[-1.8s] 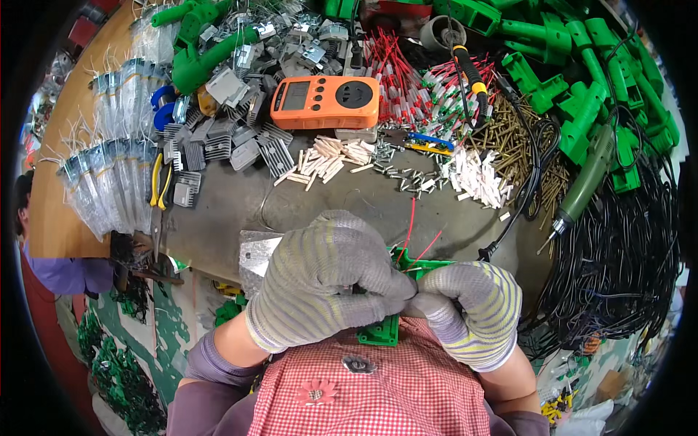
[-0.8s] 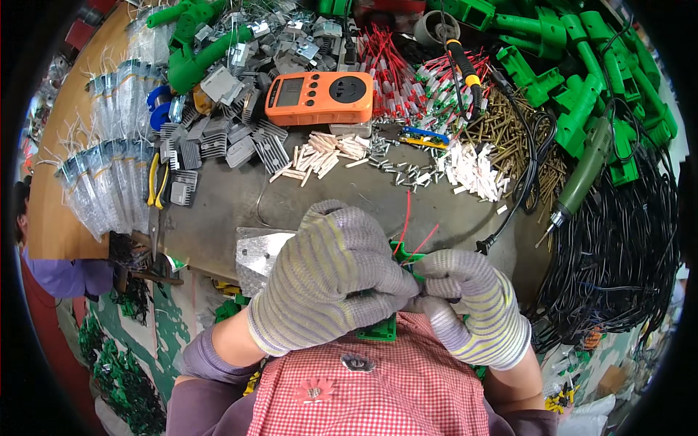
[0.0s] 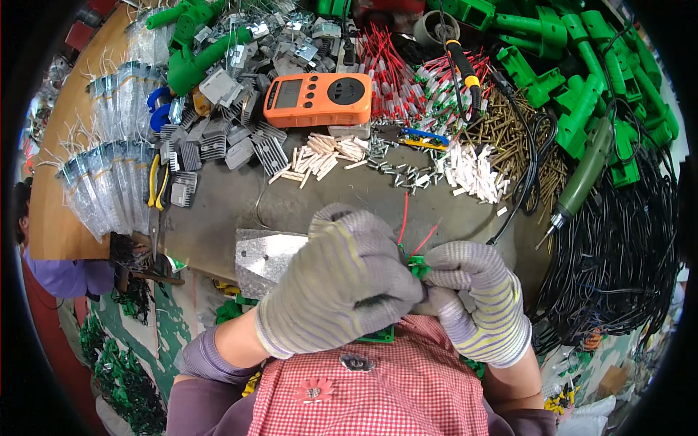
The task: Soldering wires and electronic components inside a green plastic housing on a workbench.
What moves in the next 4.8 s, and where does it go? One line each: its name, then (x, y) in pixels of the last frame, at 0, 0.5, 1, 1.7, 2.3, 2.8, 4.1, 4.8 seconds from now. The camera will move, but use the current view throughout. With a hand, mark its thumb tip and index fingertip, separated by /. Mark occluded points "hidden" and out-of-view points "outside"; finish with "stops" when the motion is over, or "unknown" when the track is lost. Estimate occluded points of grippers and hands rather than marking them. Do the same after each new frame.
left hand: (401, 306)/(405, 300) (394, 309)/(394, 298) (414, 310)/(398, 243) (305, 375)/(302, 348) (364, 300)/(366, 287) (362, 267)/(364, 249) (390, 302)/(391, 287) (379, 280)/(384, 268)
right hand: (425, 296)/(431, 265) (422, 302)/(422, 282) (435, 294)/(439, 262) (432, 242)/(445, 219) (414, 235)/(421, 229) (366, 288)/(376, 275) (405, 294)/(411, 284) (410, 300)/(421, 288)

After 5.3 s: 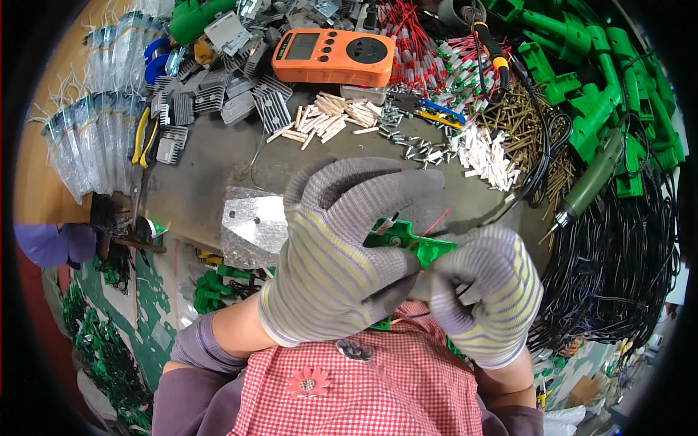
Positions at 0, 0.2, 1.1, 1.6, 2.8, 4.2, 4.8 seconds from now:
green plastic housing with wires and wrapped metal plate: (382, 258) (383, 258) (381, 258) (386, 257) (384, 260) (395, 264) (394, 263)
left hand: (398, 279)/(404, 267) (396, 271)/(400, 261) (391, 274)/(393, 262) (380, 280)/(381, 274) (446, 238)/(457, 181) (448, 268)/(501, 188) (456, 272)/(507, 200)
right hand: (432, 272)/(445, 271) (425, 282)/(438, 278) (427, 280)/(431, 270) (440, 294)/(451, 279) (431, 267)/(452, 265) (483, 260)/(493, 236) (465, 279)/(470, 273)

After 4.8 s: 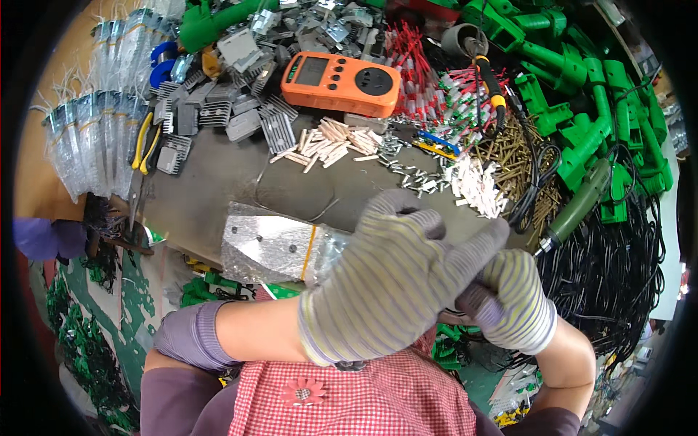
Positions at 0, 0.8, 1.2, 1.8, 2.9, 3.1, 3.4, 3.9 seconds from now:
black and yellow soldering iron: (490, 78) (490, 78) (490, 78) (489, 79) (514, 223) (514, 223) (542, 218) (516, 235)
thin silver solder wire: (316, 216) (370, 185) (399, 168) (422, 198) (416, 219) (413, 217) (361, 220) (381, 228)
left hand: (443, 293)/(492, 230) (362, 184)/(365, 133) (386, 162)/(379, 150) (375, 196)/(394, 190) (384, 212)/(400, 207) (378, 208)/(396, 203) (341, 216)/(355, 203) (354, 228)/(361, 213)
right hand: (452, 299)/(456, 293) (504, 155)/(511, 159) (408, 175)/(410, 174) (481, 97)/(475, 71) (572, 200)/(552, 193) (572, 201)/(555, 194) (594, 207)/(578, 202) (589, 208)/(564, 197)

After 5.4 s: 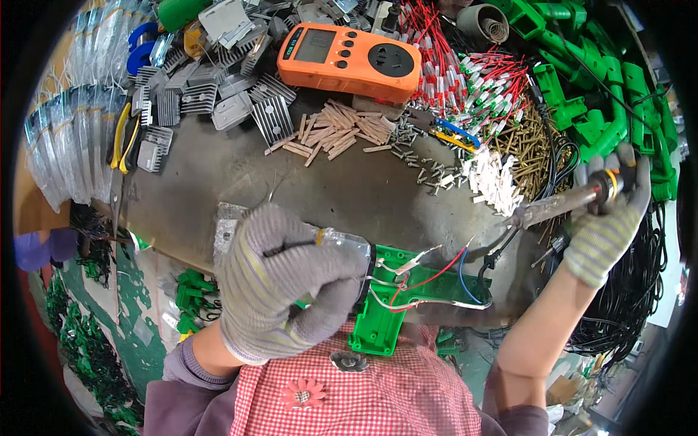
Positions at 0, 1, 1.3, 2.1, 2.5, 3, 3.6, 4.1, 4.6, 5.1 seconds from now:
black and yellow soldering iron: (589, 194) (523, 192) (553, 186) (552, 69) (518, 64) stops
thin silver solder wire: (376, 280) (411, 299) (334, 191) (323, 176) (308, 194) stops
left hand: (346, 279)/(354, 264) (384, 302)/(394, 289) (313, 205)/(313, 189) (309, 179)/(305, 173) (305, 190)/(302, 166) (363, 310)/(385, 304) (365, 319)/(382, 303) (368, 320)/(382, 307) (379, 318)/(390, 308) (391, 324)/(403, 310)
right hand: (645, 161)/(623, 148) (568, 74)/(538, 81) (606, 95)/(575, 102) (546, 83)/(560, 66) (535, 118)/(552, 85) (440, 316)/(453, 297) (451, 312)/(464, 292) (427, 323)/(440, 302) (429, 315)/(434, 296) (433, 317)/(444, 303)

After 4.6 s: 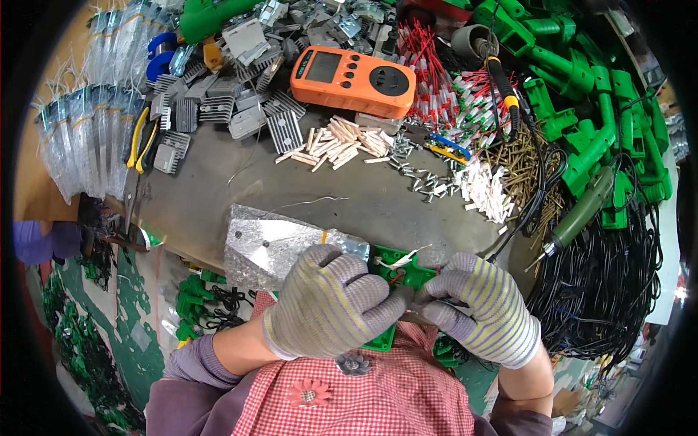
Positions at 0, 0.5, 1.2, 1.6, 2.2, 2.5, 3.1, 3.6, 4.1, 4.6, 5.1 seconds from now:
green plastic housing with wires and wrapped metal plate: (389, 280) (389, 280) (389, 280) (389, 280) (389, 282) (391, 283) (413, 266) (393, 272) (393, 280) stops
yellow-handled long-nose pliers: (135, 165) (135, 165) (135, 165) (135, 165) (135, 165) (135, 165) (132, 180) (313, 194) (426, 385) (430, 370) (423, 344)
left hand: (377, 315)/(388, 305) (389, 323)/(400, 307) (400, 312)/(395, 301) (396, 310)/(393, 298) (398, 309)/(392, 297) (419, 307)/(398, 296) (416, 284)/(429, 266) (408, 297)/(403, 280) (401, 303)/(411, 282) (404, 298)/(406, 286) (400, 295)/(405, 295)
right hand: (424, 310)/(429, 294) (429, 314)/(438, 300) (436, 302)/(451, 289) (430, 307)/(441, 288) (439, 301)/(448, 281) (453, 301)/(462, 295) (140, 192)/(137, 182) unknown

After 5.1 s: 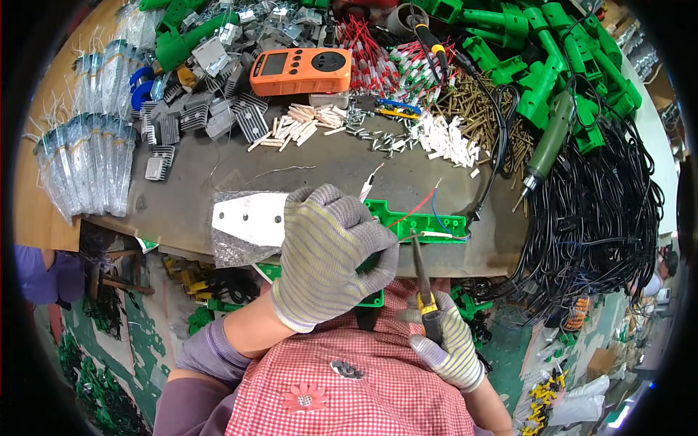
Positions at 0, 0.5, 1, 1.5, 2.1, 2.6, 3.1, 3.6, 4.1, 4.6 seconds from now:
yellow-handled long-nose pliers: (426, 306) (418, 304) (424, 304) (520, 286) (511, 181) stops
left hand: (382, 246)/(384, 240) (381, 240)/(379, 237) (383, 249)/(384, 245) (381, 245)/(379, 235) (378, 255)/(380, 240) (381, 264)/(377, 247) (367, 264)/(368, 252) (385, 265)/(380, 247) (394, 238)/(391, 197) (414, 227)/(410, 210)
right hand: (410, 344)/(412, 310) (404, 344)/(405, 305) (403, 341)/(411, 319) (506, 328)/(499, 315) (466, 240)/(476, 220) (430, 246)/(438, 229) (416, 252)/(424, 237) (409, 240)/(413, 230) (447, 259)/(462, 236) (431, 225)/(441, 205)

